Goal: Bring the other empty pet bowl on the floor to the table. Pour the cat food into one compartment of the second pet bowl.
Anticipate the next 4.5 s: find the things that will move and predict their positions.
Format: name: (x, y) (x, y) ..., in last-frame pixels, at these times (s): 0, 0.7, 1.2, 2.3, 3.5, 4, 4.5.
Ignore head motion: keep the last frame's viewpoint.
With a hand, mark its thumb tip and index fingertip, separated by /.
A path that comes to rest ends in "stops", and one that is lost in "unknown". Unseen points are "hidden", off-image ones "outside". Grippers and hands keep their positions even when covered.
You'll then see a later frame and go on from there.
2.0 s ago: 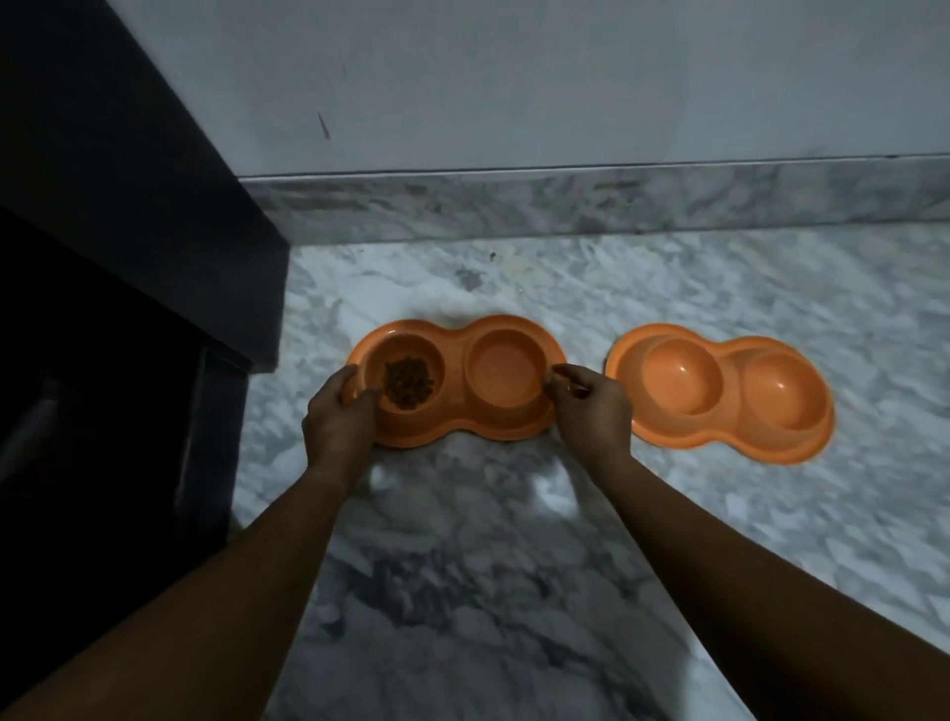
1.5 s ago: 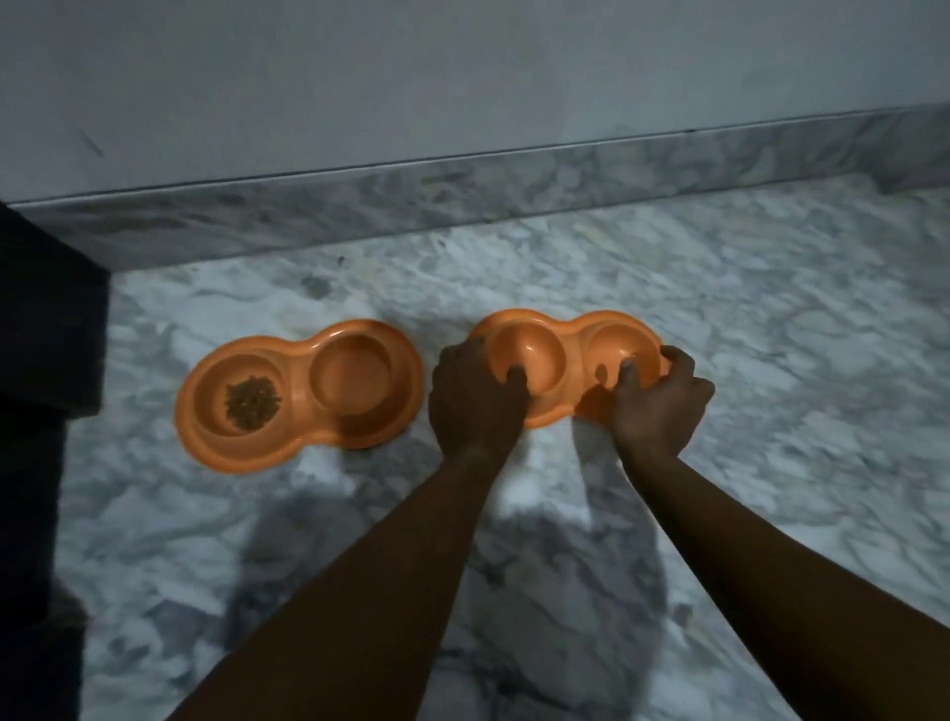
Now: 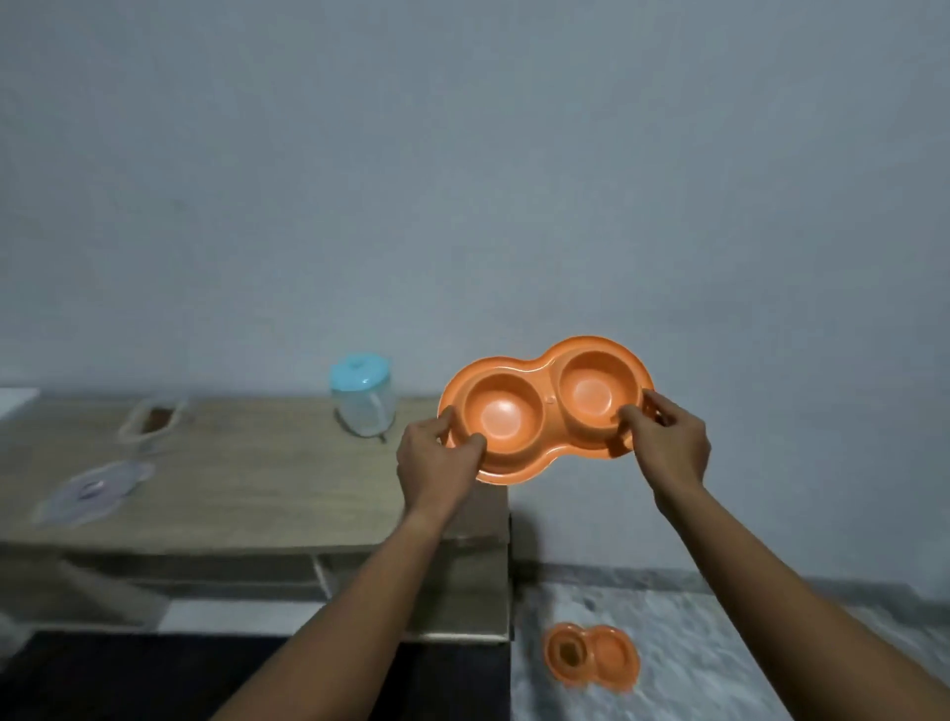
orange double pet bowl: (546, 409) (168, 449) (213, 470) (234, 472) stops
clear plastic cat food container: (153, 422) (153, 422) (153, 422) (153, 422) (196, 423) (234, 445) (216, 433)
left hand: (483, 434)/(454, 408) (76, 487)/(69, 459) (145, 483)/(144, 464) (88, 442)/(95, 439) (155, 470)/(158, 474) (161, 486)/(180, 476) (167, 484)/(183, 479)
right hand: (626, 408)/(644, 389) (234, 434)/(275, 419) (259, 473)/(289, 468) (141, 433)/(149, 438) (203, 423)/(195, 432) (234, 443)/(245, 433) (197, 411)/(221, 403)

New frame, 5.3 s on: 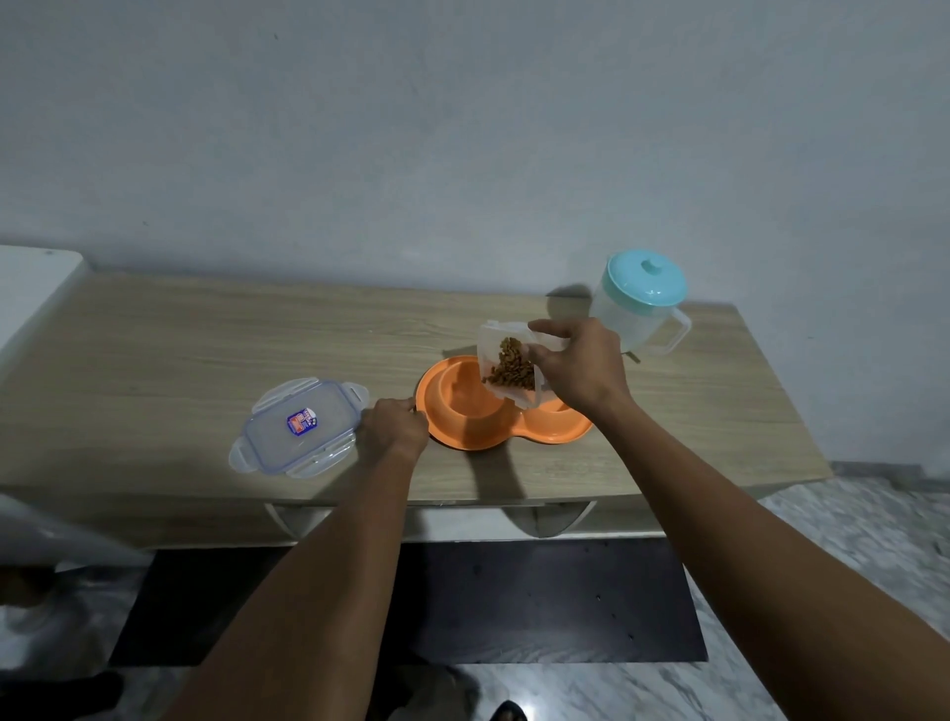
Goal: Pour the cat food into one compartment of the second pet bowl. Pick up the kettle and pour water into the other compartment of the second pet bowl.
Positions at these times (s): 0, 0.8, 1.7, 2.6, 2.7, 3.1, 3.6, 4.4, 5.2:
orange double pet bowl: (508, 401) (508, 401) (508, 401) (508, 401) (508, 401) (508, 401) (508, 401) (571, 399) (575, 400)
clear plastic cat food container: (520, 363) (515, 359) (514, 356) (424, 327) (403, 327) (376, 326) stops
left hand: (419, 413)/(414, 400) (415, 412)/(412, 398) (418, 410)/(413, 398) (361, 358)/(345, 339) (350, 352)/(335, 335) (338, 366)/(327, 344) (346, 373)/(331, 364) (512, 387)/(496, 379) (516, 390)/(495, 388)
right hand: (528, 340)/(535, 320) (519, 342)/(525, 320) (526, 330)/(534, 313) (461, 333)/(463, 331) (437, 333)/(438, 331) (396, 339)/(402, 338) (416, 344)/(424, 342) (632, 398)/(639, 388) (682, 294)/(663, 318)

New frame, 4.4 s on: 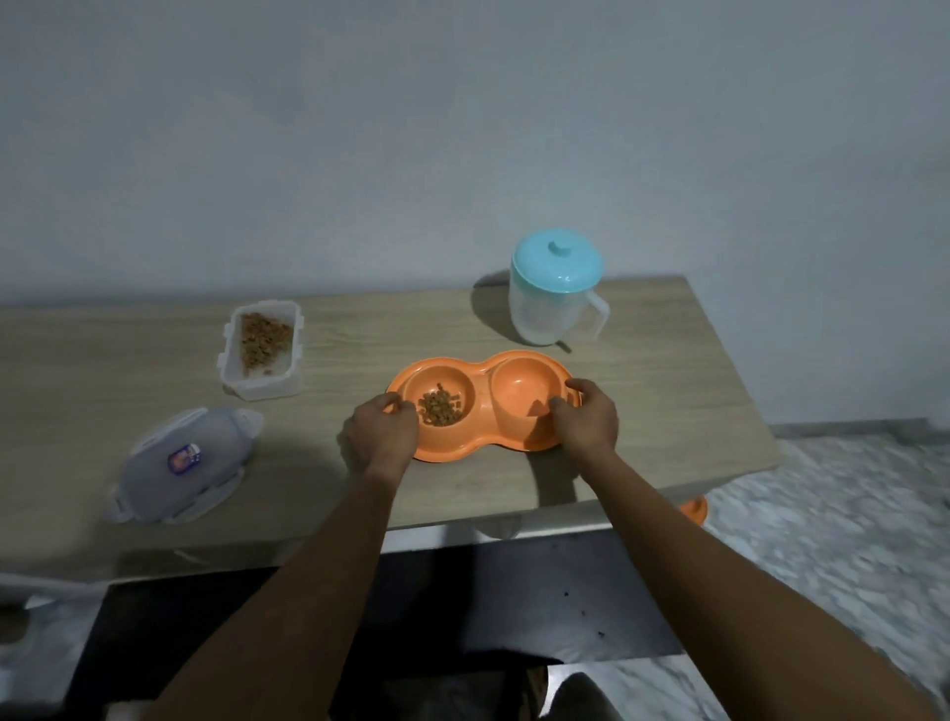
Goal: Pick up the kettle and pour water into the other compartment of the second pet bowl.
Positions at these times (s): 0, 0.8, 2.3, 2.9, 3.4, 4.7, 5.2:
clear pitcher with blue lid: (552, 287) (554, 288) (624, 362) (629, 361) (629, 348) stops
right hand: (550, 397)/(562, 384) (592, 276)/(584, 303) (600, 327)/(664, 343) (596, 332)/(657, 346) (585, 324)/(641, 335) (570, 319)/(623, 303) (577, 321)/(636, 325)

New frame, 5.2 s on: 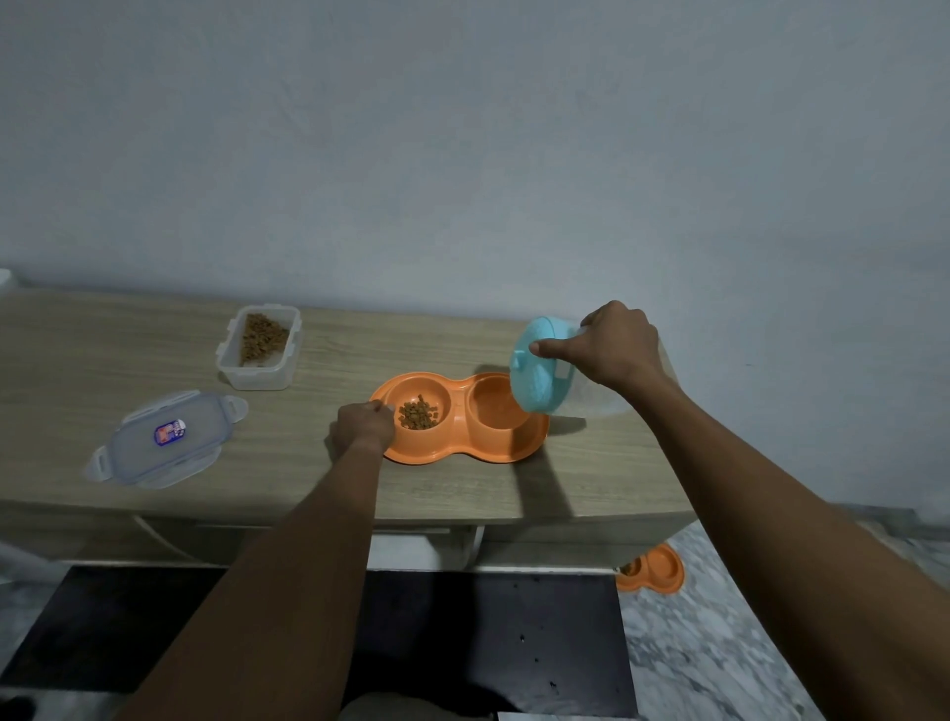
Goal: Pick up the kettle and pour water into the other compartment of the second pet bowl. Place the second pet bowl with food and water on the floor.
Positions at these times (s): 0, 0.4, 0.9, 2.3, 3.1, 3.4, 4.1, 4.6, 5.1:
orange double pet bowl: (459, 418) (459, 418) (459, 418) (460, 425) (740, 453) (891, 475) (797, 539) (729, 566) (733, 560)
clear pitcher with blue lid: (576, 370) (564, 385) (563, 329) (532, 317) stops
left hand: (390, 403)/(379, 405) (390, 403)/(379, 400) (385, 402)/(384, 403) (393, 405)/(383, 397) (697, 418)/(682, 412) (856, 444)/(823, 434) (773, 526)/(755, 518) (707, 560)/(693, 555) (715, 560)/(699, 551)
right hand: (529, 340)/(582, 350) (559, 344)/(596, 378) (586, 301)/(596, 346) (537, 416)/(537, 422) (852, 463)/(843, 465) outside (854, 547)/(852, 547) (768, 566)/(766, 568) (767, 567)/(770, 570)

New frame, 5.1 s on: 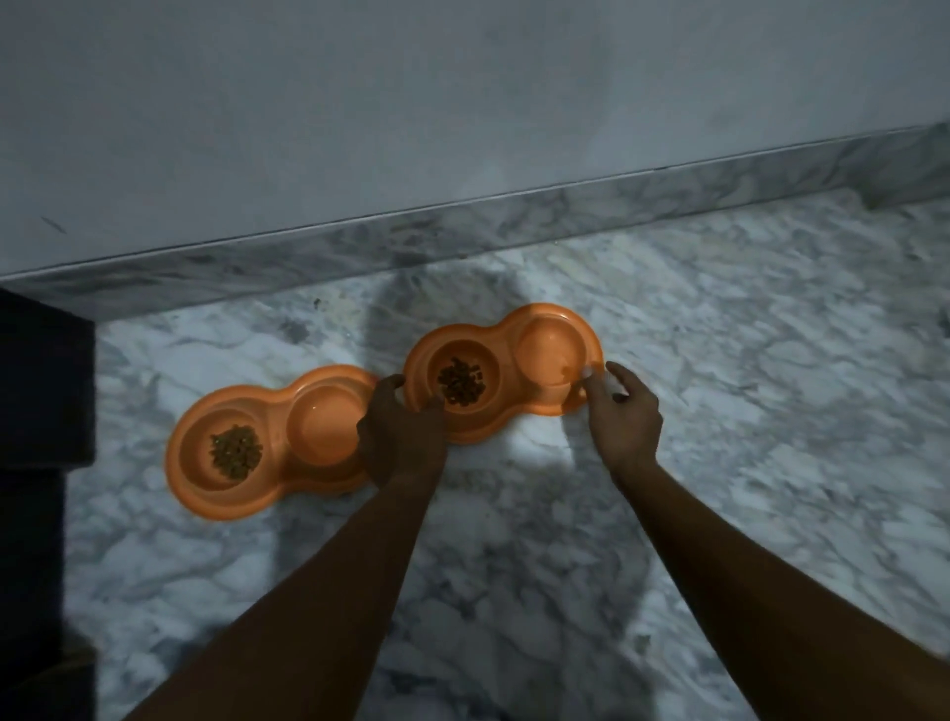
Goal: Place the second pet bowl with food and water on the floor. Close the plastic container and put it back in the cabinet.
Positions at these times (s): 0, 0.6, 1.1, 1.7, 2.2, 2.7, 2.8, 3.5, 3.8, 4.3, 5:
orange double pet bowl: (503, 372) (466, 416) stops

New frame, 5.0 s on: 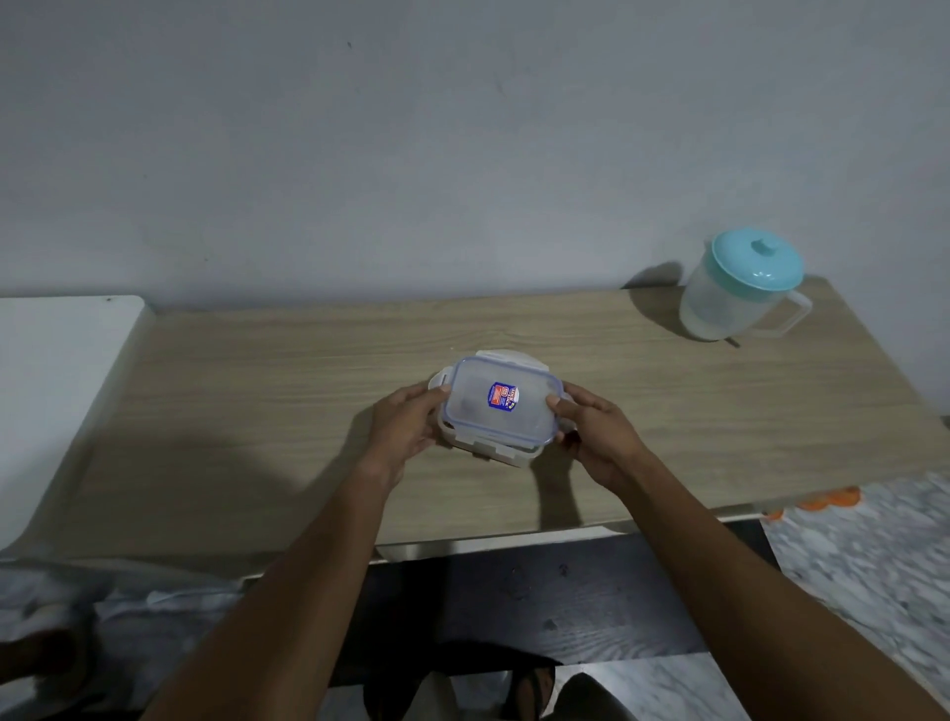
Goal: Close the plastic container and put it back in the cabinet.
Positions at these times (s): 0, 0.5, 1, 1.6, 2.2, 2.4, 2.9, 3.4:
clear plastic cat food container: (494, 427) (491, 441) (492, 449) (490, 429) (486, 427) (487, 424) (504, 473) (485, 634)
clear container lid with sticker: (502, 398) (501, 393) (492, 430) (488, 416) (482, 413) (482, 410) (500, 456) (484, 607)
left hand: (449, 388)/(440, 387) (448, 392)/(447, 394) (452, 411)/(440, 403) (454, 420)/(448, 432) (470, 467)/(459, 383) (473, 466)/(453, 376) (477, 508)/(470, 480) (435, 674)/(427, 647)
right hand: (547, 401)/(540, 387) (546, 399)/(550, 379) (540, 438)/(550, 417) (541, 399)/(546, 407) (511, 466)/(501, 373) (513, 468)/(504, 368) (542, 456)/(532, 455) (517, 632)/(523, 621)

